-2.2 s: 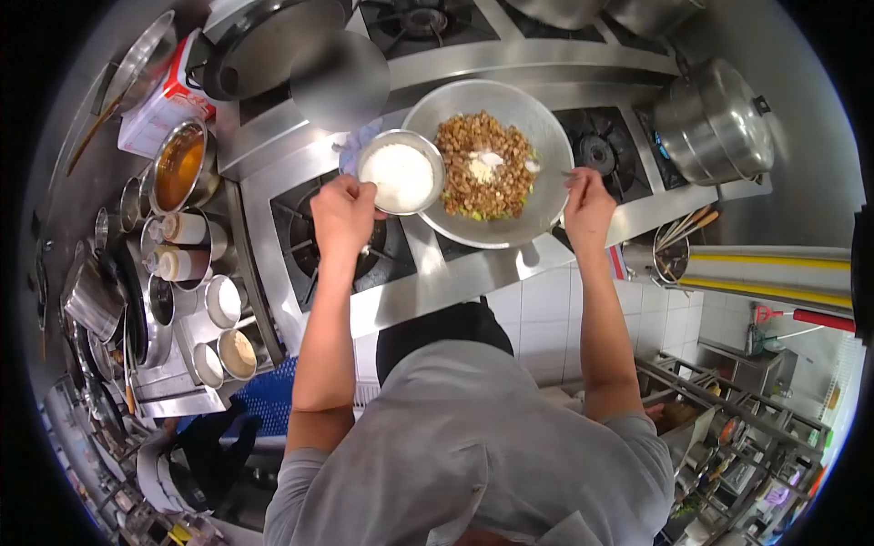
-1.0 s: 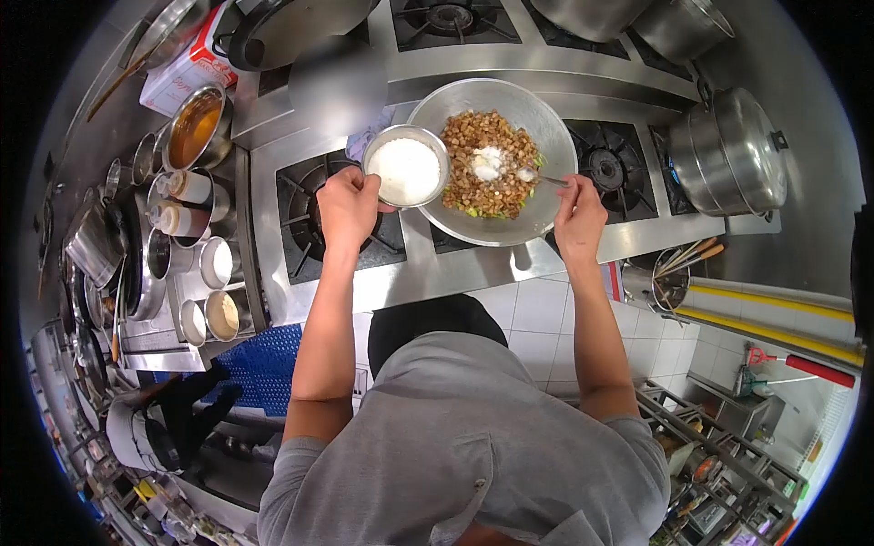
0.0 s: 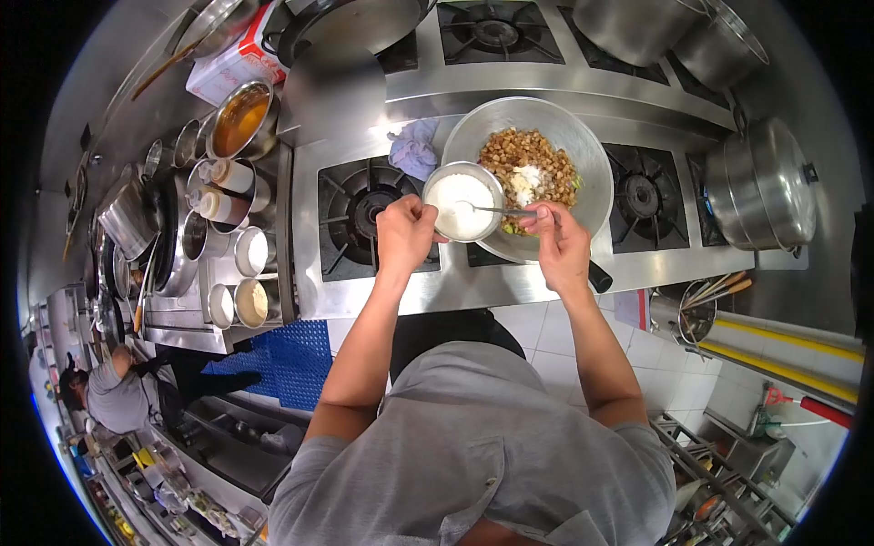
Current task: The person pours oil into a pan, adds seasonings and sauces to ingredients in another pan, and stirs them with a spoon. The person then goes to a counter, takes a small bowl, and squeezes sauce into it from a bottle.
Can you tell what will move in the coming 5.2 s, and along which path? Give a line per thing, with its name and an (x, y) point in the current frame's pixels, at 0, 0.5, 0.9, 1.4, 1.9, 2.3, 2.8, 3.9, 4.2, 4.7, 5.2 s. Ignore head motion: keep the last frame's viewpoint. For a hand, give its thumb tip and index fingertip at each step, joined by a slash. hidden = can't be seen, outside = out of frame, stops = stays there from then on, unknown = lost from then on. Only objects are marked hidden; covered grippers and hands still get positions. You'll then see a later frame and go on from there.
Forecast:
small steel bowl of white seasoning: (463, 202) (456, 198) (328, 244) (182, 282) (202, 259) (221, 261) stops
small metal seasoning spoon: (497, 210) (519, 198) (400, 213) (284, 237) (216, 255) (229, 263) stops
squeeze bottle full of black sauce: hidden hidden (209, 175) (209, 175) (209, 175) (209, 175) (207, 174) (178, 173) (176, 169) (146, 202) (333, 245)
left hand: (431, 207)/(428, 226) (423, 203)/(420, 220) (300, 265)/(304, 279) (178, 298)/(184, 306) (193, 269)/(196, 277) (210, 269)/(212, 277) (183, 305)/(185, 305) (173, 316)/(175, 313) (172, 318)/(172, 314) (179, 269)/(145, 244) (324, 315)/(306, 234)
right hand: (542, 209)/(530, 209) (574, 194)/(558, 193) (565, 199)/(568, 186) (196, 278)/(196, 274) (191, 269)/(192, 265) (206, 258)/(212, 251) (207, 181)/(203, 158) (170, 174)/(176, 141) (166, 168)/(175, 132) (133, 204)/(138, 159) (307, 256)/(349, 197)

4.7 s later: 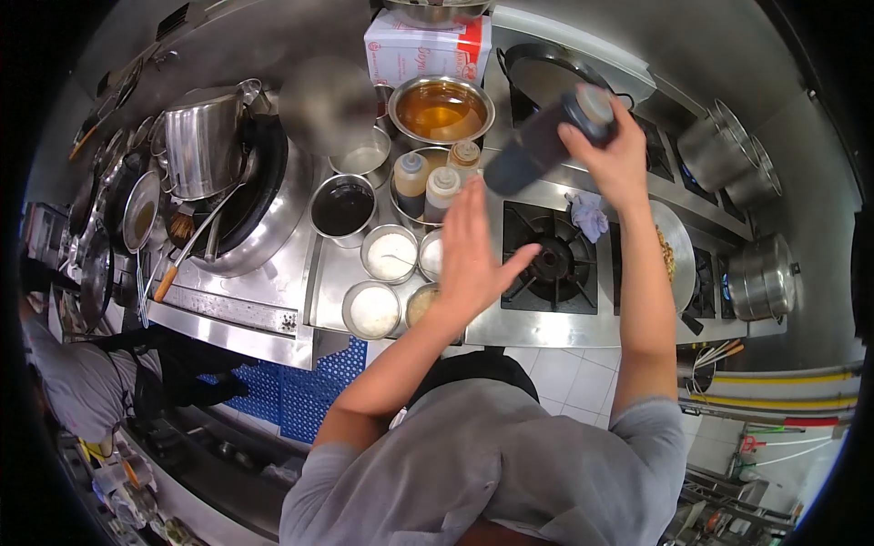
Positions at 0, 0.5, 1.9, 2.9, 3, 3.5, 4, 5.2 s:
squeeze bottle full of black sauce: (546, 142) (656, 276) (703, 264) (608, 196) (585, 161) (432, 117) (427, 138) (693, 215)
grey-capped squeeze bottle partly filled with dark sauce: (411, 183) (411, 183) (411, 183) (411, 183) (411, 183) (410, 177) (363, 168) (418, 165)
left hand: (526, 244)/(480, 182) (645, 323)/(632, 262) (476, 282)/(459, 266) (422, 269)/(402, 250) (415, 236)/(388, 213) (418, 189)/(395, 153) (343, 172)/(323, 144) (428, 175)/(412, 149)
right hand: (560, 133)/(580, 97) (651, 278)/(670, 249) (699, 252)/(716, 235) (604, 208)/(611, 160) (579, 171)/(592, 126) (426, 112)/(446, 73) (427, 156)/(423, 122) (696, 203)/(697, 187)

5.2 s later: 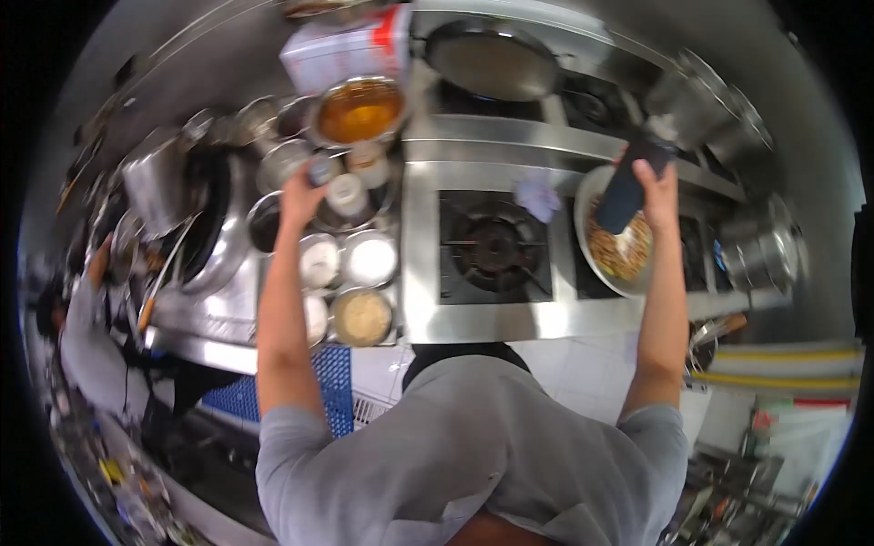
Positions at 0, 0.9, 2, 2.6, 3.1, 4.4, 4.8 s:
squeeze bottle full of black sauce: (634, 177) (663, 263) (645, 231) (668, 246) (642, 261) (641, 228) (663, 271)
left hand: (330, 183)/(315, 160) (303, 245)/(273, 228) (308, 313)/(284, 297) (344, 303)/(327, 284) (352, 307)/(335, 288) (358, 342)/(339, 326) (336, 319)/(320, 300)
right hand: (632, 161)/(637, 141) (650, 252)/(663, 230) (636, 240)/(645, 213) (667, 263)/(672, 239) (644, 274)/(648, 255) (646, 243)/(649, 220) (658, 279)/(667, 259)

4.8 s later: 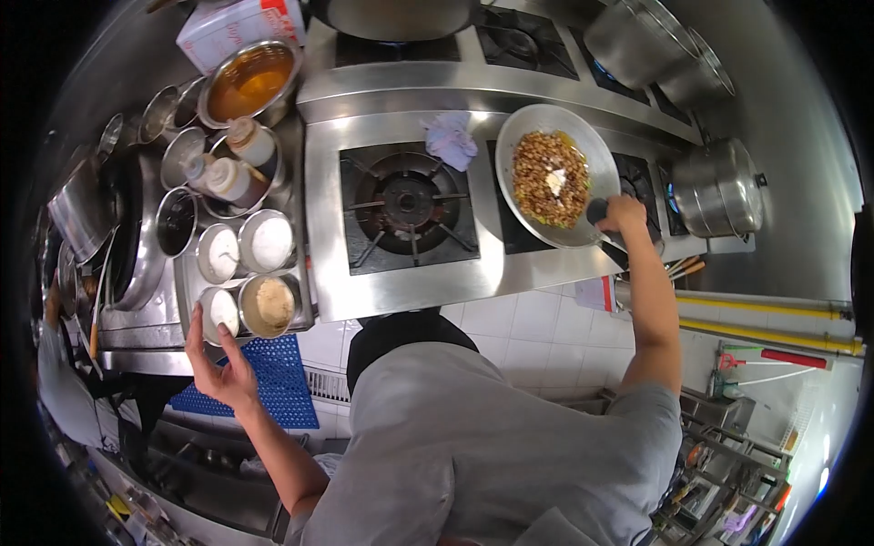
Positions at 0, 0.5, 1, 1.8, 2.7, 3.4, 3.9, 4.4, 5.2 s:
squeeze bottle full of black sauce: (606, 218) (595, 253) (376, 94) (229, 139) stops
squeeze bottle with brown-stained top: (253, 142) (253, 142) (253, 142) (253, 142) (571, 163) (630, 220) (615, 236) (289, 115) (254, 148)
left hand: (216, 327)/(196, 311) (155, 307)/(137, 294) (138, 272)/(118, 257) (156, 379)/(141, 371) (198, 352)/(179, 337) (303, 333)/(279, 311) (192, 346)/(170, 331) (147, 368)/(130, 357) (386, 369)/(380, 342)
right hand: (600, 228)/(610, 205) (574, 242)/(600, 222) (330, 82)/(408, 38) (216, 154)/(226, 112) (557, 145)/(579, 123) (610, 227)/(610, 206) (598, 241)/(623, 220) (259, 121)/(312, 70) (405, 336)/(383, 294)

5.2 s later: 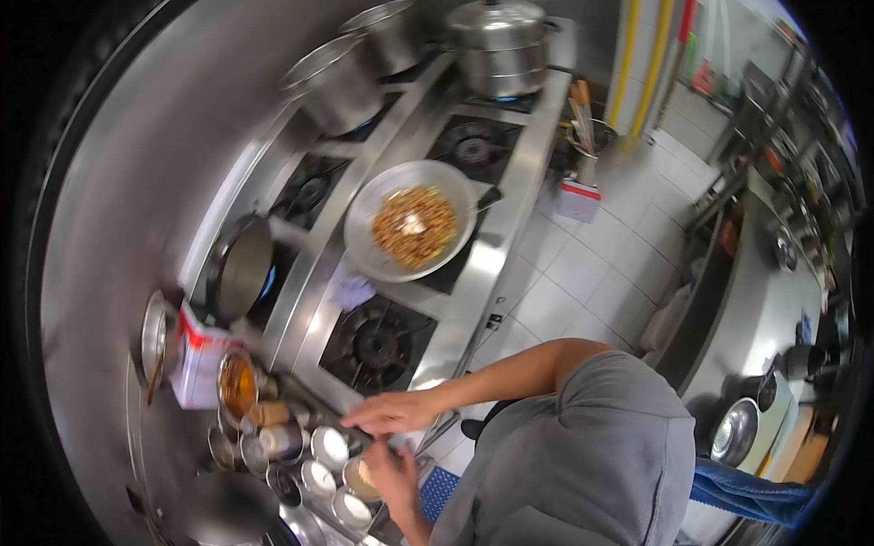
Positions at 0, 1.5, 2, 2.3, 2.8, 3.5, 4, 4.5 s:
long metal cooking spoon: hidden hidden hidden (523, 94) (291, 491) (290, 501) (287, 499) (270, 501)
left hand: (406, 448)/(384, 437) (596, 277)/(587, 292) (609, 287)/(601, 300) (580, 343)/(573, 352) (569, 484)/(563, 490) (532, 537)/(532, 540) outside outside
right hand: (369, 424)/(349, 415) (571, 136)/(573, 138) (604, 136)/(604, 142) (568, 129)/(559, 123) (306, 461)/(299, 462) (297, 489)/(294, 485) (305, 492)/(302, 485) (294, 496)/(289, 487)

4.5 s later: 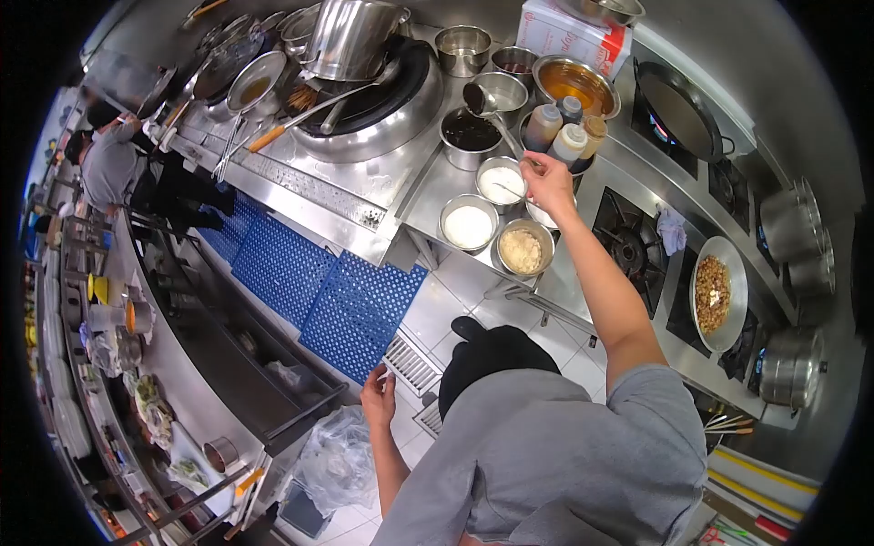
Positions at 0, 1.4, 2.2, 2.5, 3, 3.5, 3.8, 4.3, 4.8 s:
long metal cooking spoon: (498, 123) (787, 269) (746, 329) (739, 327) (743, 320) (747, 321) (748, 301) (754, 334) (737, 333)
silver wok with black handle: (720, 293) (720, 293) (720, 293) (720, 293) (720, 293) (719, 301) (719, 311) (720, 306) (718, 316)
left hand: (392, 376)/(384, 368) (555, 398)/(550, 383) (690, 294)/(691, 284) (676, 248)/(681, 239) (707, 315)/(702, 323) (731, 362)/(731, 367) (726, 371)/(727, 377) (730, 367)/(729, 372) (722, 371)/(722, 375)
right hand: (522, 165)/(524, 156) (783, 318)/(780, 302) (749, 367)/(753, 358) (752, 368)/(754, 358) (742, 362)/(746, 352) (753, 350)/(755, 339) (758, 319)/(757, 310) (764, 351)/(764, 343) (745, 346)/(744, 337)

